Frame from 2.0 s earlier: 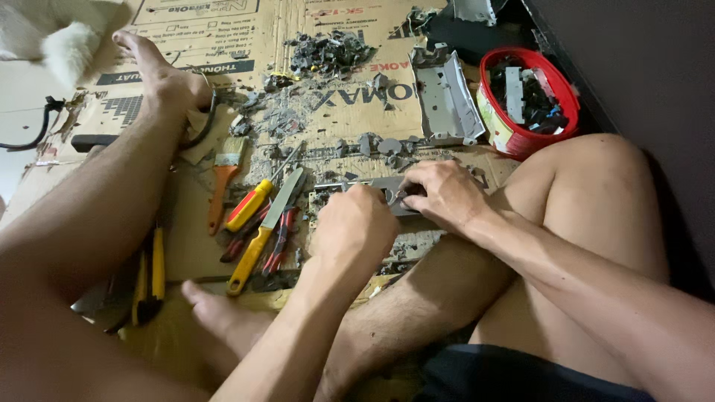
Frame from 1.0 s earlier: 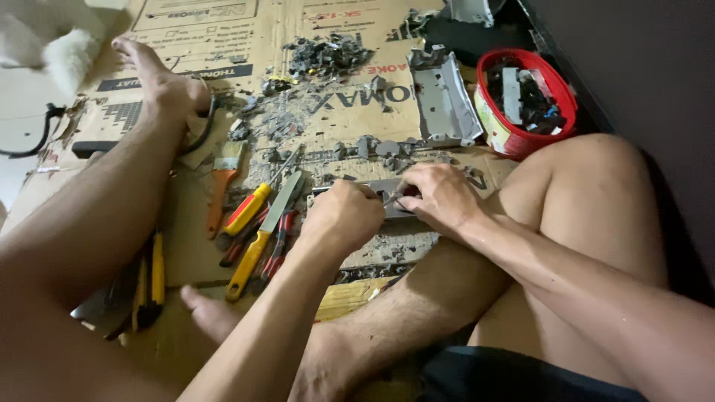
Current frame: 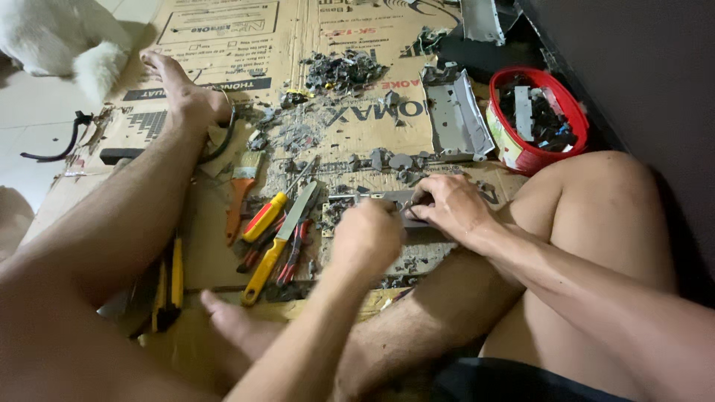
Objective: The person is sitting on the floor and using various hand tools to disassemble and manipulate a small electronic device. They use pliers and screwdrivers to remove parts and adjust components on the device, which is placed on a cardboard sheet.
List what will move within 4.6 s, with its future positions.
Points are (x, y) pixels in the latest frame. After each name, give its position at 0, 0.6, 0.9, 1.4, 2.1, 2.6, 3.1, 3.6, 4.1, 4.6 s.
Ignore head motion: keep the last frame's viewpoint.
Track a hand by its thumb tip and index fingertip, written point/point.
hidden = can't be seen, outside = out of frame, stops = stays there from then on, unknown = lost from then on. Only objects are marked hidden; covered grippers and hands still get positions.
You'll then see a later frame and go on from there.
needle-nose pliers: (395, 212) (386, 211) (401, 196) (401, 197) (390, 203) (401, 217) (405, 212) stops
left hand: (398, 222)/(406, 223) (404, 229)/(392, 227) (417, 216)/(406, 208) (409, 222)/(411, 211) (392, 212)/(391, 218) (393, 226)/(400, 229) (393, 220)/(399, 227) (394, 218)/(387, 221) (400, 213)/(387, 220) (409, 239)/(408, 240)
right hand: (417, 215)/(417, 206) (412, 215)/(404, 202) (414, 201)/(404, 194) (422, 193)/(406, 203) (423, 216)/(422, 194) (411, 220)/(413, 202) (405, 217)/(410, 204) (410, 216)/(412, 208) (408, 215)/(412, 212) (411, 216)/(413, 206)

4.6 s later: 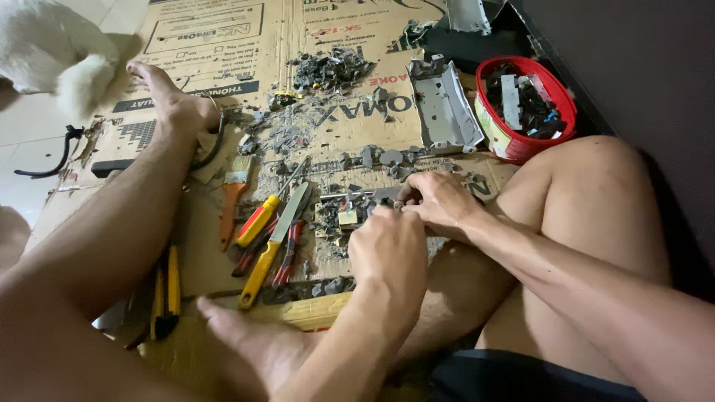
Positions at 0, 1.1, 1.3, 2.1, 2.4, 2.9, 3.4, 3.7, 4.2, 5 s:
needle-nose pliers: (395, 209) hidden hidden (380, 225) (388, 216) (389, 218) (389, 219) (389, 221) (389, 218) hidden
left hand: (399, 235)/(399, 235) (408, 202)/(399, 207) (392, 221)/(389, 228) (378, 240)/(387, 236) (376, 228)/(383, 232) (380, 230)/(379, 234) (376, 231)/(379, 239) (376, 235)/(381, 241) (374, 233)/(382, 238) (386, 228)/(386, 235)

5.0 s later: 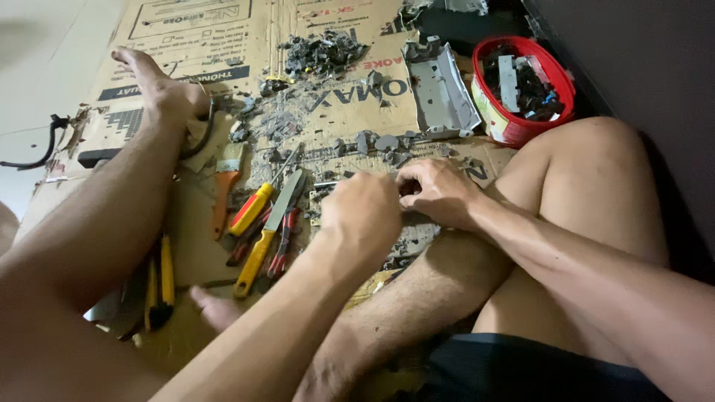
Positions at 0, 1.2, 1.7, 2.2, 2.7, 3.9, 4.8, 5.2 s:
needle-nose pliers: hidden (390, 206) (384, 210) (379, 215) (362, 193) (363, 188) (358, 191) (353, 203)
left hand: (382, 214)/(382, 221) (379, 220)/(388, 215) (400, 197)/(392, 203) (385, 218)/(391, 213) (381, 197)/(379, 207) (378, 191)/(378, 207) (377, 198)/(364, 202) (364, 209)/(361, 216)
right hand: (401, 203)/(403, 196) (401, 210)/(403, 194) (398, 203)/(405, 195) (394, 203)/(402, 194) (383, 206)/(381, 187) (383, 197)/(384, 200) (393, 176)/(391, 176) (498, 93)/(497, 87)

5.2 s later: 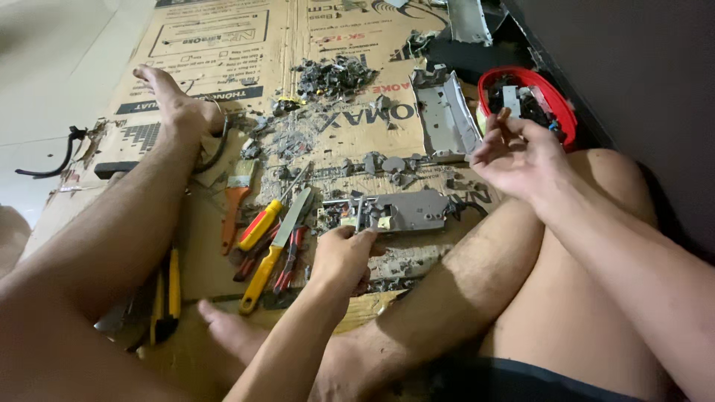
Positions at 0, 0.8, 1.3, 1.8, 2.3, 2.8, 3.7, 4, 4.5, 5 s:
grey potted circuit board device: (391, 212) (391, 215) (390, 234) stops
needle-nose pliers: (360, 223) (352, 236) (324, 240) (326, 246) (330, 236) (326, 241) (317, 249) (323, 233) (325, 232) hidden
left hand: (371, 230)/(367, 236) (355, 246)/(360, 247) (319, 249)/(325, 256) (322, 260)/(325, 260) (323, 248)/(321, 250) (350, 225)/(344, 229) (324, 260)/(316, 256) (320, 246)/(318, 245) (307, 231)/(305, 248) (323, 237)/(315, 248)
right hand: (501, 121)/(500, 116) (385, 228)/(392, 188) (387, 257)/(386, 205) (376, 265)/(374, 209) (397, 241)/(384, 214) (373, 265)/(383, 221) (368, 266)/(383, 215) (367, 263)/(383, 215) (384, 241)/(388, 214) (381, 254)/(390, 215)

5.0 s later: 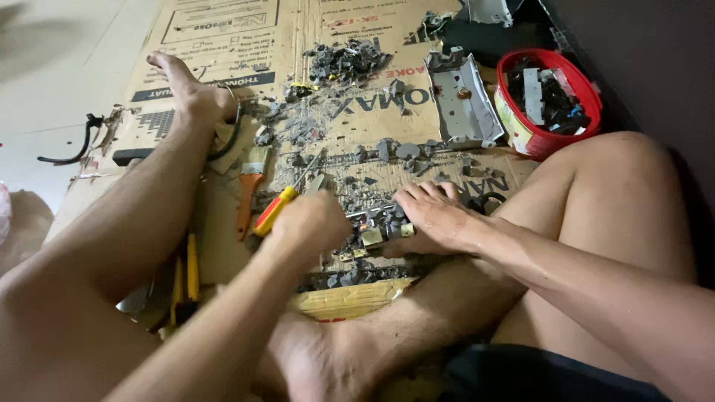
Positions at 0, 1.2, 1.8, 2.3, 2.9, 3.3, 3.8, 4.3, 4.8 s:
grey potted circuit board device: (402, 221) (406, 220) (404, 219) (406, 216) (408, 214) (409, 211) (414, 208) (409, 211) (408, 211)
needle-nose pliers: hidden (343, 225) (346, 228) (349, 231) (331, 224) (254, 233) (246, 239) (241, 240) (237, 241)
yellow-handled knife: (314, 188) (314, 188) (314, 188) (314, 188) (314, 188) (314, 188) (314, 188) (286, 231) (285, 228)
left hand: (337, 224)/(329, 236) (341, 255)/(351, 256) (339, 240)/(338, 239) (347, 252)/(352, 229) (338, 233)/(344, 224) (257, 241)/(255, 239) (251, 249)/(240, 236) (304, 261)/(276, 235) (311, 253)/(275, 229)
right hand: (394, 242)/(404, 203) (388, 248)/(397, 203) (397, 222)/(403, 201) (379, 244)/(404, 202) (389, 238)/(393, 191) (356, 229)/(368, 194) (356, 221)/(373, 200) (347, 212)/(368, 195) (347, 209)/(369, 197)

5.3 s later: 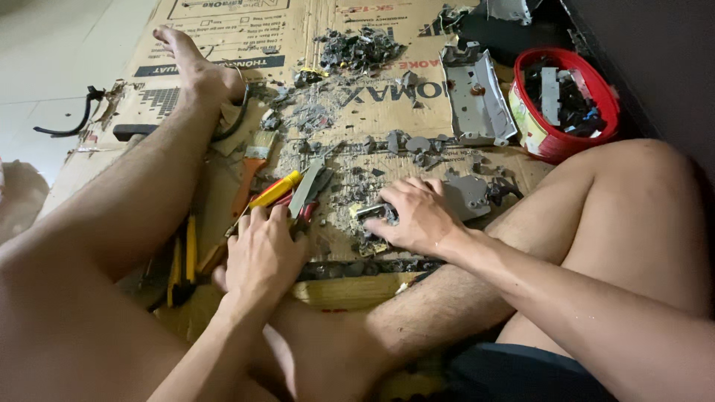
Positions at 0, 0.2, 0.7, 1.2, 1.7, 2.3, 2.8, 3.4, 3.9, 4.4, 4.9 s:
needle-nose pliers: (234, 227) (234, 229) (234, 228) hidden hidden (351, 262) (363, 267) (364, 254) (375, 230) (374, 233) (372, 238)
left hand: (303, 240)/(286, 224) (304, 237)/(288, 224) (303, 239)/(287, 225) (241, 227)/(238, 220) (313, 229)/(300, 226) (343, 264)/(344, 283) (358, 273)/(367, 271) (355, 264)/(366, 259) (376, 255)/(374, 243) (386, 227)/(379, 214) (361, 248)/(374, 253)
right hand: (367, 217)/(381, 209) (369, 215)/(380, 206) (377, 212)/(383, 209) (400, 249)/(407, 194) (392, 253)/(403, 198) (386, 253)/(399, 189) (388, 251)/(399, 188) (388, 250)/(400, 189) (386, 233)/(408, 198) (411, 212)/(419, 189) (384, 240)/(410, 194)

